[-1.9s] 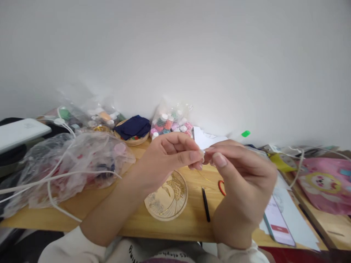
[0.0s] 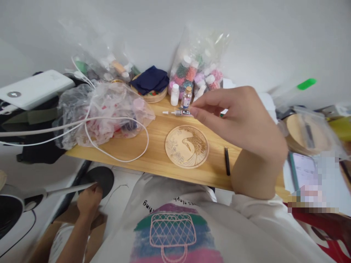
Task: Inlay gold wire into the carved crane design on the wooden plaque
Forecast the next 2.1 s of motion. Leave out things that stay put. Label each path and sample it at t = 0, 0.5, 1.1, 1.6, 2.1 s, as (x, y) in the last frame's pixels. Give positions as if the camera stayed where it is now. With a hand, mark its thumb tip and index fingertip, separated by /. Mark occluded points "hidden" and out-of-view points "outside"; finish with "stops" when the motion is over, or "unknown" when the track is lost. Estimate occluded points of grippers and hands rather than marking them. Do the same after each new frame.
left hand: (101, 187)/(102, 192) (111, 191)/(113, 193) (117, 179)/(111, 187) (111, 187)/(109, 194) (113, 189)/(114, 188)
right hand: (187, 110)/(193, 121) (189, 117)/(191, 127) (188, 121)/(191, 131) (190, 122)/(190, 129) (186, 119)/(186, 124)

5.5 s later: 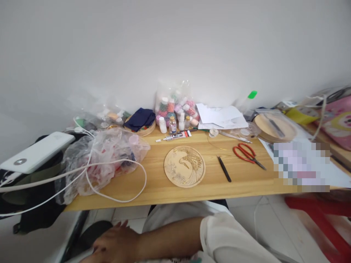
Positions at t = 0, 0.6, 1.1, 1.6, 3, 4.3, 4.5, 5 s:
long gold wire strand: (215, 148) hidden hidden (207, 160) (205, 194) (214, 201) (214, 200) (208, 195)

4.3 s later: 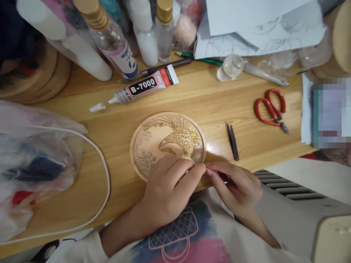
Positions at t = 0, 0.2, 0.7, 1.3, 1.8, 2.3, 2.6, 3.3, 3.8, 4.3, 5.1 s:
red-handled scissors: (271, 110) (271, 110) (271, 110) (271, 110) (271, 110) (271, 110) (271, 110) (271, 110) (271, 110) (271, 110) (264, 106)
long gold wire strand: (206, 167) (206, 167) (201, 164) (195, 149) (192, 145) (194, 149) (193, 147) (194, 139) (195, 137) (194, 141) (192, 131)
left hand: (199, 171)/(204, 168) (200, 175)/(206, 174) (212, 193)/(215, 195) (210, 170)/(204, 169) (203, 155)/(205, 156) (203, 159)/(205, 158) (200, 154)/(204, 154) (197, 150)/(197, 150) (196, 149)/(194, 151) (200, 151)/(200, 147) (193, 145)/(195, 147)
right hand: (208, 169)/(206, 170) (209, 174)/(207, 174) (220, 195)/(215, 194) (213, 168)/(208, 171) (210, 155)/(204, 157) (209, 158)/(204, 158) (208, 156)/(204, 156) (210, 149)/(203, 156) (209, 146)/(203, 151) (209, 152)/(204, 157) (271, 108)/(266, 104)

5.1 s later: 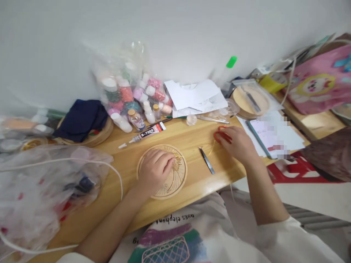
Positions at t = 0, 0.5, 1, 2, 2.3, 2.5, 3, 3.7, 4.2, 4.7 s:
red-handled scissors: (222, 135) (260, 122) (251, 119) (219, 109) (187, 102) (180, 103) (175, 109) (229, 146) (220, 150) (220, 150)
long gold wire strand: (180, 157) (179, 141) (195, 136) (189, 129) hidden hidden hidden (209, 143) stops
left hand: (173, 158)/(175, 159) (171, 143)/(174, 145) (196, 134)/(194, 139) (189, 127)/(188, 131) (175, 120)/(177, 123) (173, 121)/(175, 124) (171, 124)/(173, 126) (168, 162)/(170, 162) (171, 167)/(173, 167) (170, 166)/(173, 167)
right hand: (222, 136)/(220, 134) (241, 123)/(253, 111) unknown

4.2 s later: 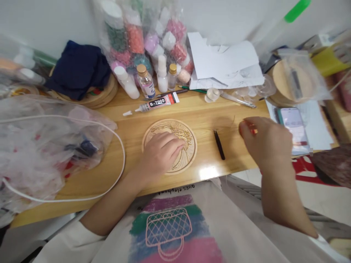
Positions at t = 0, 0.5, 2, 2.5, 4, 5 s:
right hand: (240, 127)/(237, 129) (189, 146)/(183, 144) (190, 148)/(185, 149) (189, 146)/(185, 146) (188, 146)/(184, 145) (216, 143)/(216, 132)

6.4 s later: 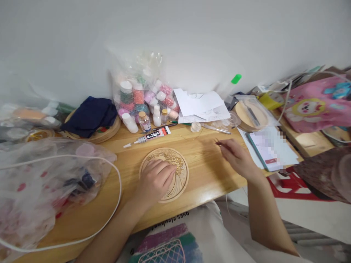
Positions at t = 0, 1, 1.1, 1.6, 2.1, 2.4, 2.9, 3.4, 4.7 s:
black tweezers: (224, 146) (222, 158) (221, 161) (206, 166) (198, 163) (194, 163) (194, 162) (194, 163) (202, 171)
short gold wire piece: (177, 167) (175, 164) (175, 165) (177, 164) (176, 162) (176, 164) (176, 163) (176, 163) (184, 167)
left hand: (173, 169)/(176, 170) (172, 168)/(175, 168) (172, 168)/(175, 168) (171, 167)/(175, 166) (172, 166)/(174, 165) (172, 166)/(174, 165) (172, 166)/(175, 166) (172, 166)/(175, 165) (180, 173)/(182, 170)
right hand: (220, 146)/(216, 146) (218, 151)/(216, 145) (221, 154)/(219, 149) (193, 167)/(186, 160) (186, 167)/(182, 160) (184, 168)/(180, 163) (184, 167)/(179, 163) (184, 167)/(179, 164) (192, 172)/(189, 166)

